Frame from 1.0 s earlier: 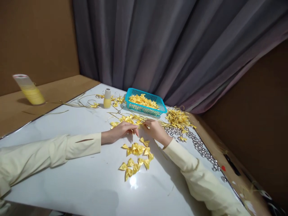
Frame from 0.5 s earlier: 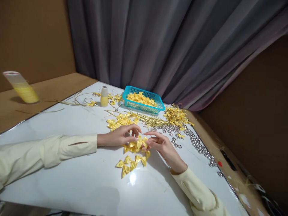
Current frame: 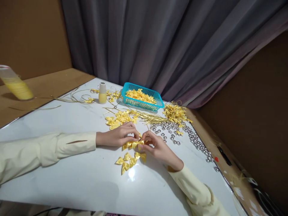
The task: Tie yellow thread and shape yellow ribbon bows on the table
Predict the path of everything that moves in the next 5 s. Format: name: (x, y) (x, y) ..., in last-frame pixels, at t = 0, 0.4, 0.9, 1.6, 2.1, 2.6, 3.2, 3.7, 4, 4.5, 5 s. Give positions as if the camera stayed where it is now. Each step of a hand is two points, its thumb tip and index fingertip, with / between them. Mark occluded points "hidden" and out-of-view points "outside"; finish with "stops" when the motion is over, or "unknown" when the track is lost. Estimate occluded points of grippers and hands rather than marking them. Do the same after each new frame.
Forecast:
yellow ribbon bow: (140, 143) (139, 145) (139, 146) (139, 151) (140, 144) (140, 147) (148, 148) (149, 147) (149, 147) hidden hidden
thin gold thread piece: (141, 138) (141, 139) (140, 142) (141, 147) (142, 140) (140, 145) hidden hidden hidden hidden hidden
left hand: (137, 139)/(137, 141) (136, 145)/(137, 144) (137, 147)/(135, 147) (137, 151)/(132, 153) (138, 145)/(134, 145) (137, 146)/(133, 148) (129, 122)/(132, 122) (107, 117)/(108, 118) (108, 113)/(102, 115) (121, 160)/(118, 162) (132, 151)/(135, 149)
right hand: (139, 145)/(143, 143) (142, 145)/(144, 145) (141, 147)/(142, 149) (141, 152)/(148, 151) (141, 146)/(147, 147) (141, 149)/(147, 149) (143, 144)/(146, 140) (145, 139)/(146, 134) (147, 138)/(147, 134) (135, 157)/(131, 150) (135, 153)/(138, 154)

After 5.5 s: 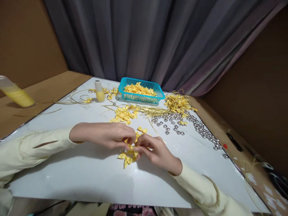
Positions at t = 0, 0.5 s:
left hand: (131, 147)/(128, 149) (134, 146)/(131, 144)
right hand: (135, 148)/(139, 150) (142, 143)/(142, 147)

